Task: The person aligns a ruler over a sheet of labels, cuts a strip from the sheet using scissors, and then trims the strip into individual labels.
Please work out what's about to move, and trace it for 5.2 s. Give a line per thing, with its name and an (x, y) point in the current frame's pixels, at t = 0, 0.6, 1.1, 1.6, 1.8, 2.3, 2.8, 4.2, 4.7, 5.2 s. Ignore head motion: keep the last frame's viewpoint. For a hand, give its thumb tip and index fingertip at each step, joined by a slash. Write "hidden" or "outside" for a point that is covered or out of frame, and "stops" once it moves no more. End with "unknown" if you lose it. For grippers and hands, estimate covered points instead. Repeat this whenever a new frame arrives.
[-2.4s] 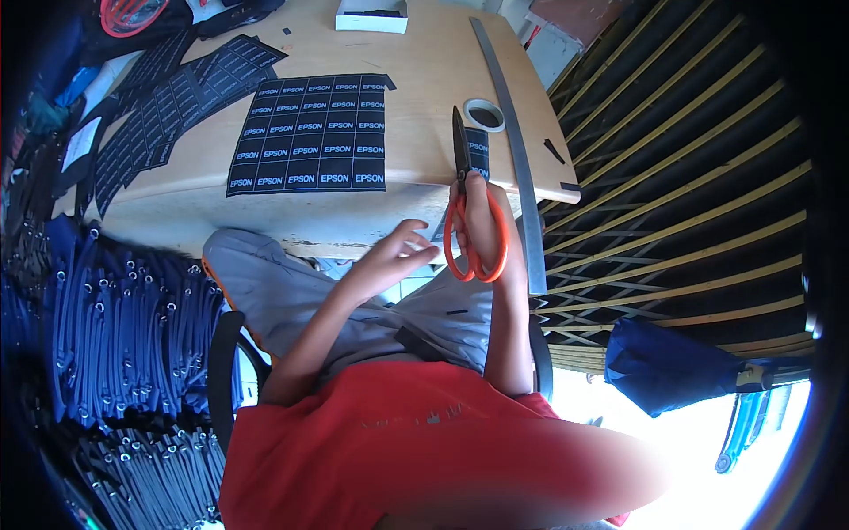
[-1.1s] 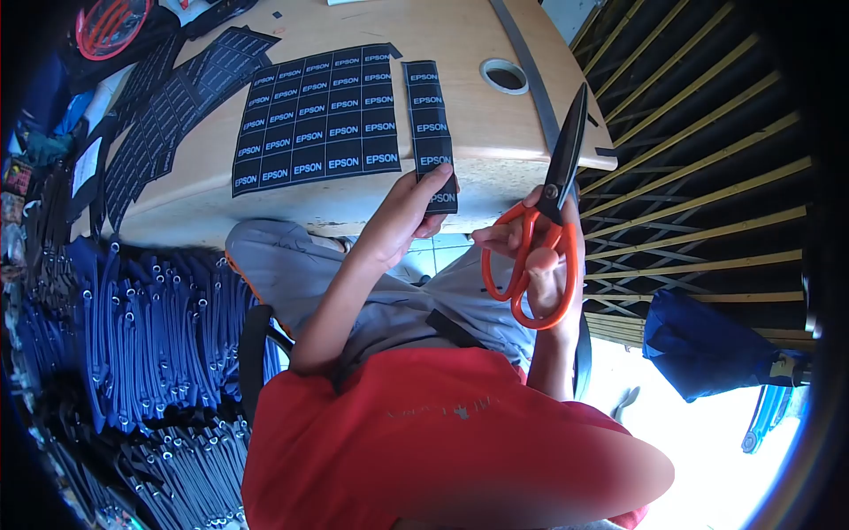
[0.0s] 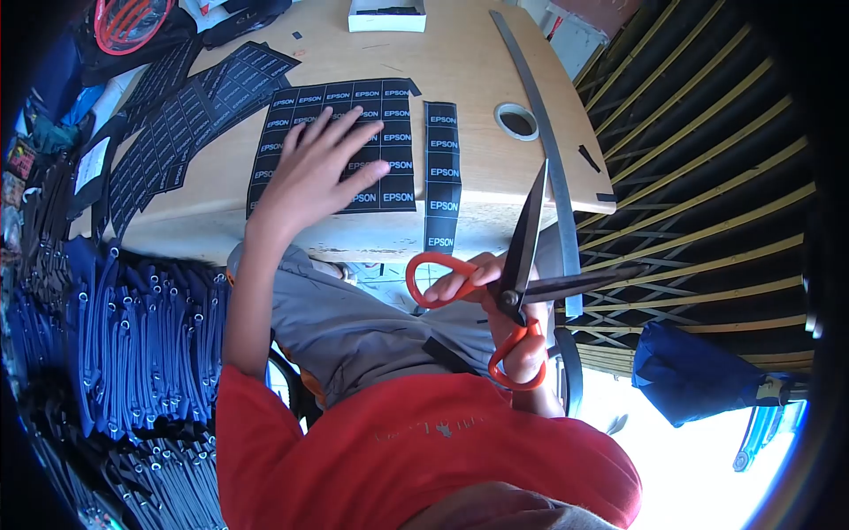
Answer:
orange-handled scissors: (512, 298) (480, 310) (573, 301) (644, 290) (673, 200) (460, 194) (510, 158) (480, 169) (471, 168) (430, 195)
black EPSON label sheet: (345, 146) (340, 101) (358, 99) stops
black EPSON label strip: (442, 176) (442, 176) (455, 175) (396, 110) (260, 190) (303, 187) (442, 205) (402, 172) (399, 172) (368, 164)
left hand: (384, 166)/(373, 124) (384, 120)/(374, 84) (435, 255)/(469, 215) (350, 104)/(353, 103) (209, 154)/(223, 138) (327, 188)/(319, 195) (405, 254)/(434, 255) (391, 152)/(386, 160) (388, 144)/(384, 155) (332, 136)/(345, 144)
right hand: (551, 349)/(473, 268) (496, 355)/(442, 286) (610, 342)/(543, 267) (667, 324)/(606, 233) (688, 211)/(635, 155) (449, 193)/(415, 226) (479, 161)/(464, 163) (444, 171)/(439, 165) (438, 172)/(430, 173) (398, 197)/(404, 191)

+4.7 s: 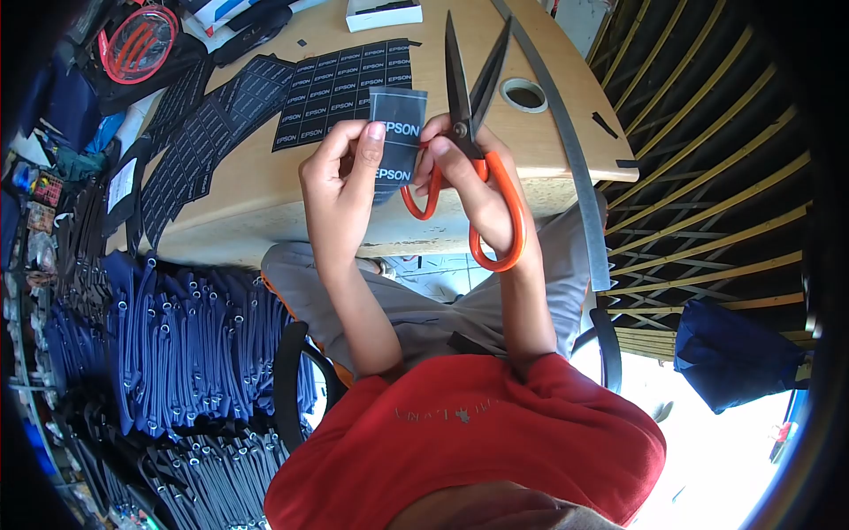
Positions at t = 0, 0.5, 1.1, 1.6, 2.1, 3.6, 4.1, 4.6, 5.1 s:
orange-handled scissors: (464, 139) (425, 169) (486, 145) (535, 140) (646, 168) (547, 134) (518, 135) (388, 192) (363, 219)
black EPSON label strip: (394, 152) (359, 146) (403, 176) (427, 167) (545, 145) (446, 97) (405, 122) (266, 141) (270, 147)
left hand: (381, 127)/(382, 139) (322, 125)/(339, 132) (385, 141)/(386, 151) (429, 195)/(405, 179) (362, 142)/(363, 149) (466, 176)/(410, 82) (412, 134)/(426, 132) (272, 145)/(307, 155) (276, 148)/(316, 174)
right hand: (429, 146)/(425, 150) (389, 174)/(402, 170) (437, 148)/(435, 140) (496, 144)/(494, 128) (617, 159)/(615, 135) (514, 128)/(512, 124) (480, 132)/(474, 131) (361, 223)/(383, 219) (335, 251)/(366, 240)

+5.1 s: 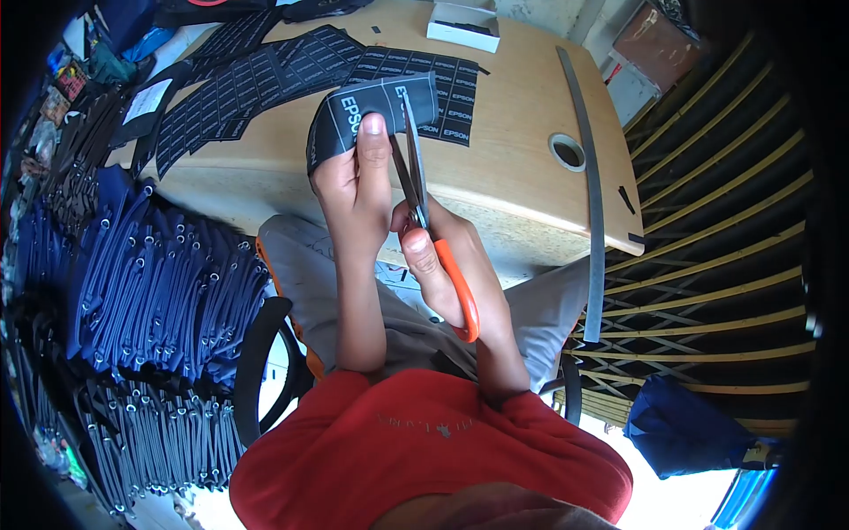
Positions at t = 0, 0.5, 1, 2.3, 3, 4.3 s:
orange-handled scissors: (421, 216) (460, 207) (473, 205) (465, 207) (455, 207) (446, 190)
black EPSON label strip: (356, 114) (405, 126) (421, 131) (418, 131) (404, 131) (404, 136)
left hand: (365, 117)/(387, 158) (431, 137)/(438, 143) (452, 147)/(453, 148) (439, 146)/(450, 144) (409, 146)/(428, 164) (404, 107)/(438, 91)
right hand: (394, 236)/(409, 237) (442, 208)/(441, 227) (461, 205)/(449, 226) (457, 208)/(441, 231) (446, 209)/(432, 237) (444, 177)/(431, 209)

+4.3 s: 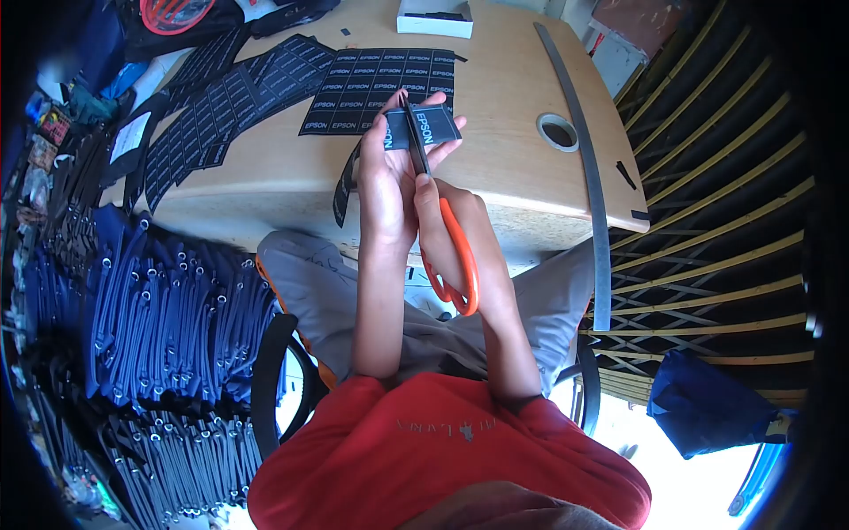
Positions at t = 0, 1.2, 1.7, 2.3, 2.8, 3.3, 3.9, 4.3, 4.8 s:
orange-handled scissors: (430, 192) (552, 184) (560, 177) (560, 182) (533, 182) (503, 189) (441, 207) stops
black EPSON label strip: (382, 139) hidden (348, 81) stops
single EPSON label: (436, 125) (453, 56) (525, 143) (510, 159) (474, 156) (402, 122) (382, 121) (394, 126) (391, 136)
left hand: (373, 112)/(409, 88) (475, 29)/(460, 43) (506, 76)/(542, 95) (519, 185)/(513, 165) (478, 162)/(485, 164) (415, 136)/(420, 137) (411, 145)/(407, 122) (420, 152)/(423, 149) (419, 151)/(423, 183)
right hand: (425, 179)/(418, 212) (549, 166)/(523, 203) (536, 166)/(526, 170) (525, 172)/(517, 177) (493, 180)/(492, 180) (459, 198)/(463, 193) (416, 214)/(422, 220) (428, 206)/(436, 224) (428, 210)/(435, 226)

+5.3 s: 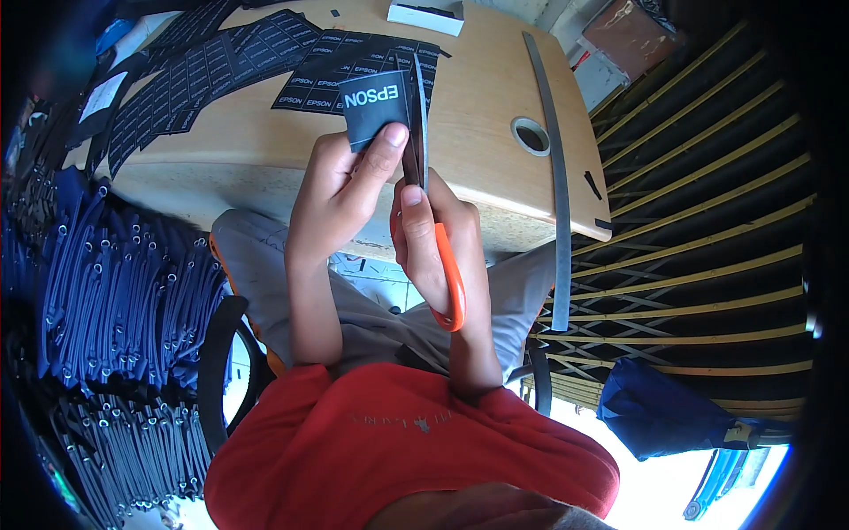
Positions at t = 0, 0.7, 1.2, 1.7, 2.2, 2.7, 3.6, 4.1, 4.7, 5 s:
orange-handled scissors: (418, 189) (414, 193) (413, 195) (409, 196) (406, 196) (415, 191) (397, 209) (405, 202) stops
single EPSON label: (375, 109) (372, 109) (369, 109) (361, 108) (358, 109) (337, 110) (358, 123) (367, 127) (362, 128) (359, 128)
left hand: (399, 132)/(393, 172) (390, 128)/(397, 154) (386, 129)/(396, 156) (379, 129)/(388, 159) (369, 129)/(379, 158) (346, 124)/(344, 174) (380, 142)/(382, 166) (385, 147)/(382, 167) (382, 146)/(378, 171) (379, 148)/(373, 171)
right hand: (401, 194)/(404, 214) (395, 196)/(399, 218) (395, 199)/(397, 219) (391, 201)/(396, 223) (385, 199)/(394, 232) (407, 191)/(396, 222) (395, 232)/(378, 223) (392, 201)/(383, 225) (405, 193)/(385, 231) (410, 190)/(388, 234)

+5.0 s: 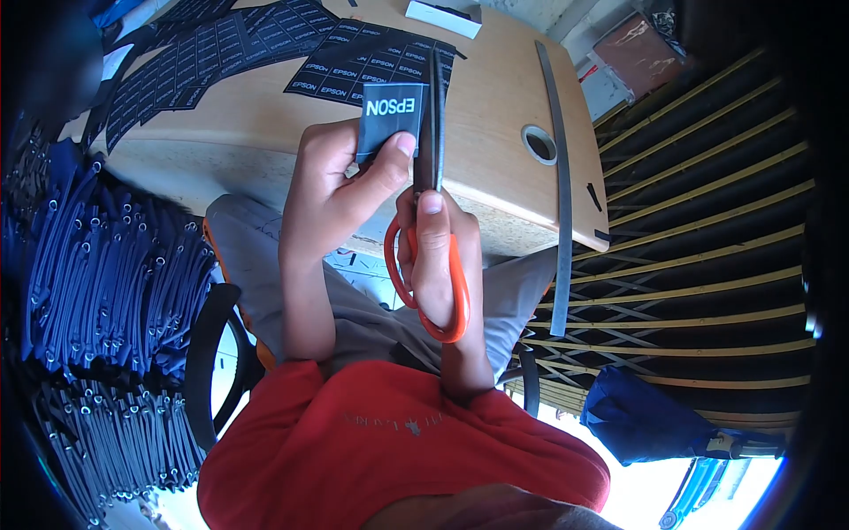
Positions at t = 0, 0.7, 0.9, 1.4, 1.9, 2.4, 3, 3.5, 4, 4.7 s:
left hand: (411, 142)/(400, 165) (401, 134)/(397, 157) (401, 130)/(399, 151) (417, 130)/(410, 147) (419, 132)/(412, 149) (413, 129)/(405, 151) (405, 133)/(396, 162) (415, 137)/(406, 162) (417, 139)/(409, 160) (402, 132)/(397, 158)
right hand: (439, 187)/(406, 230) (406, 238)/(396, 217) (402, 228)/(396, 220) (403, 204)/(403, 225) (414, 194)/(407, 228) (420, 191)/(403, 229) (433, 209)/(405, 228) (435, 252)/(405, 216) (424, 232)/(410, 225) (419, 259)/(402, 225)

